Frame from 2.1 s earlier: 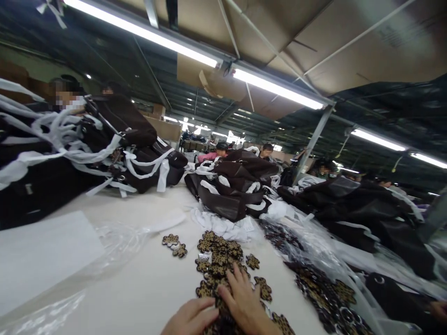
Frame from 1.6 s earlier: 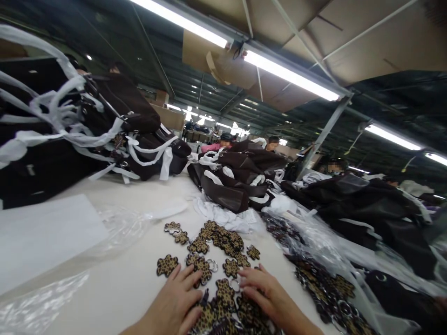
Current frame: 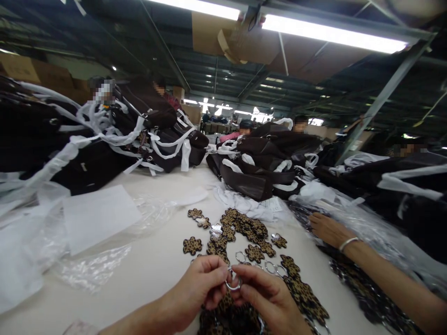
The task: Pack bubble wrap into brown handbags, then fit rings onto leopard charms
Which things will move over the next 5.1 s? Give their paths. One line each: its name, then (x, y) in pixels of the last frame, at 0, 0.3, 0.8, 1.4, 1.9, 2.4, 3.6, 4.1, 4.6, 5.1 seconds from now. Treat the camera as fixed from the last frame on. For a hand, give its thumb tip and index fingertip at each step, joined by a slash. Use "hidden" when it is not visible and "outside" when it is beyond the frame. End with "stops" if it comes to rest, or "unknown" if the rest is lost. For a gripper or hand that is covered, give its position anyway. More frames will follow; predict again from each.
silver metal ring: (233, 280) (234, 277) (234, 282) (234, 281) (235, 285) (228, 275) (240, 281) (244, 271) (252, 266) (258, 268)
leopard flower charm: hidden hidden hidden hidden hidden hidden (223, 290) (223, 290) (237, 279) (244, 283)
left hand: (235, 268)/(229, 282) (236, 269)/(230, 282) (237, 275)/(227, 288) (238, 273)/(229, 286) (241, 280)/(232, 292) (233, 294)/(227, 298) (214, 263)/(222, 273) (226, 265)/(223, 248) (240, 278)/(252, 274) (246, 276)/(248, 280)
right hand: (239, 286)/(231, 272) (242, 286)/(241, 272) (237, 286)/(237, 274) (236, 289)/(234, 278) (238, 291)/(236, 293) (232, 297)/(224, 270) (239, 282)/(233, 273) (244, 277)/(237, 267) (254, 268)/(249, 259) (260, 270)/(252, 260)

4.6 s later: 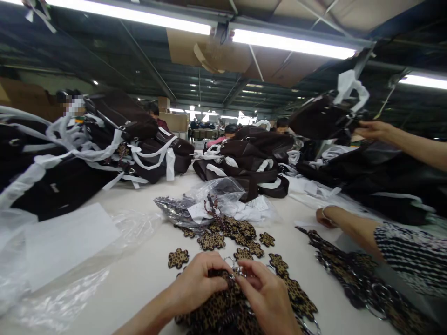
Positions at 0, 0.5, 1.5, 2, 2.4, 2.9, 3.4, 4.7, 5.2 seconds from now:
silver metal ring: (237, 272) (242, 273) (239, 277) (238, 278) (239, 279) (229, 282) (241, 282) (249, 274) (254, 275)
leopard flower charm: (221, 288) (228, 292) (234, 303) (233, 306) (231, 308) (220, 303) (227, 283) (231, 281) (232, 280)
brown braided cord: hidden hidden hidden hidden hidden hidden outside (199, 272) (213, 273)
left hand: (223, 287)/(235, 281) (230, 283)/(232, 288) (229, 281)/(227, 294) (228, 283)/(227, 296) (228, 286)/(225, 298) (226, 285)/(221, 292) (226, 268)/(220, 265) (211, 261)/(220, 256) (212, 272)/(206, 282)
right hand: (239, 274)/(235, 265) (244, 275)/(236, 266) (238, 285)/(232, 275) (238, 284)/(232, 276) (240, 285)/(233, 275) (236, 285)/(223, 276) (240, 285)/(240, 276) (252, 275)/(254, 269) (252, 277)/(253, 270)

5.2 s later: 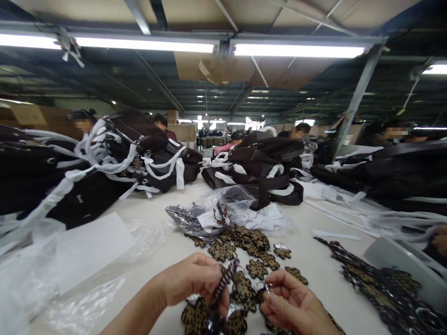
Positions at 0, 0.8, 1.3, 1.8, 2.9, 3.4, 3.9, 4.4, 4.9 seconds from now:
silver metal ring: (267, 288) (245, 305) (275, 288) (272, 288) (266, 291) (264, 289) (265, 290) (258, 289) (254, 294)
leopard flower charm: (244, 292) (261, 301) (273, 307) (268, 307) (265, 311) (267, 310) hidden hidden hidden
brown braided cord: (223, 283) (238, 246) hidden hidden hidden hidden hidden hidden hidden
brown braided cord: hidden hidden hidden hidden (216, 312) (249, 296) (242, 299) (249, 298) (247, 300)
left hand: (222, 282)/(217, 292) (245, 241)/(241, 243) (294, 237)/(302, 243) (249, 332)/(246, 315) (213, 325)/(215, 332) (253, 296)/(247, 318) (250, 301)/(253, 312) (255, 296)/(255, 299) (252, 292)/(253, 307)
right hand: (265, 290)/(267, 283) (239, 324)/(246, 300) (275, 289)/(279, 284) (269, 292)/(273, 285) (265, 294)/(268, 287) (261, 291)/(267, 288) (262, 291)/(264, 288) (255, 283)/(257, 283) (258, 278)/(257, 288)

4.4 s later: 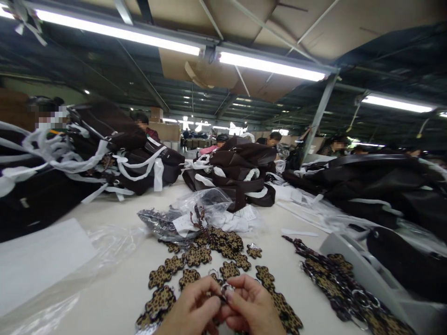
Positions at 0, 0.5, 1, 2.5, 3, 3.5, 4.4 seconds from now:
silver metal ring: (227, 291) (222, 298) (217, 305) (210, 326) outside (211, 322) hidden
leopard flower charm: hidden hidden hidden outside outside outside (330, 269)
brown braided cord: (218, 302) (216, 305) (211, 313) (201, 329) outside (204, 321) (328, 286)
left hand: (223, 300)/(224, 303) (221, 295)/(221, 311) (215, 311)/(209, 309) (218, 298)/(229, 291) outside/(224, 273) (207, 329)/(225, 283) (194, 274)/(201, 275)
right hand: (224, 286)/(227, 286) (226, 281)/(226, 291) (218, 325)/(211, 304) (210, 334)/(219, 329) outside/(214, 330) (208, 316)/(213, 315) (333, 266)/(330, 264)

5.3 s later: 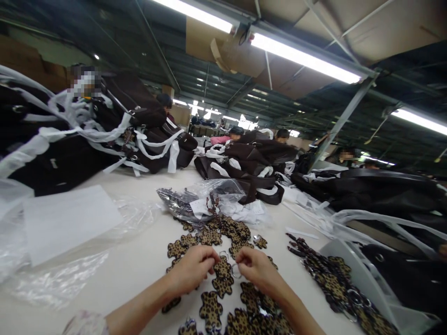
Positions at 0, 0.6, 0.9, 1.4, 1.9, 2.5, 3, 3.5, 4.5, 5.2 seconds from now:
silver metal ring: (236, 271) (229, 278) (232, 282) (234, 275) (236, 280) (237, 274) (237, 280) (240, 279) (239, 276) (243, 275)
left hand: (214, 263)/(221, 267) (230, 272)/(225, 280) (234, 274)/(228, 283) (233, 276)/(234, 280) (239, 278)/(231, 284) (238, 270)/(232, 278) (237, 280)/(233, 281) (240, 279)/(233, 281) (241, 268)/(236, 275) (242, 280)/(238, 280)
right hand: (242, 268)/(237, 267) (228, 290)/(223, 271) (232, 297)/(226, 280) (236, 272)/(237, 281) (234, 287)/(235, 277) (240, 278)/(239, 287) (243, 281)/(238, 272) (245, 276)/(242, 278) (237, 286)/(235, 271) (248, 271)/(241, 280)

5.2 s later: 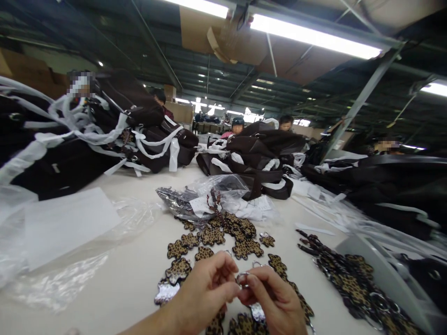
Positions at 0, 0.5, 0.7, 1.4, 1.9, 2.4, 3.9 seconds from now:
silver metal ring: (242, 280) (239, 291) (238, 286) (237, 282) (234, 284) (247, 271) (245, 274)
leopard flower charm: hidden hidden hidden (225, 265) (225, 265) (225, 265) (216, 261)
left hand: (241, 286)/(237, 285) (238, 297)/(234, 297) (238, 290)/(231, 292) (232, 289)/(232, 300) (227, 283)/(226, 294) (229, 255)/(230, 257) (228, 259)/(222, 246)
right hand: (248, 276)/(241, 285) (236, 309)/(237, 292) (238, 296)/(236, 280) (231, 289)/(229, 275) (234, 289)/(225, 275) (249, 273)/(240, 263) (245, 276)/(237, 267)

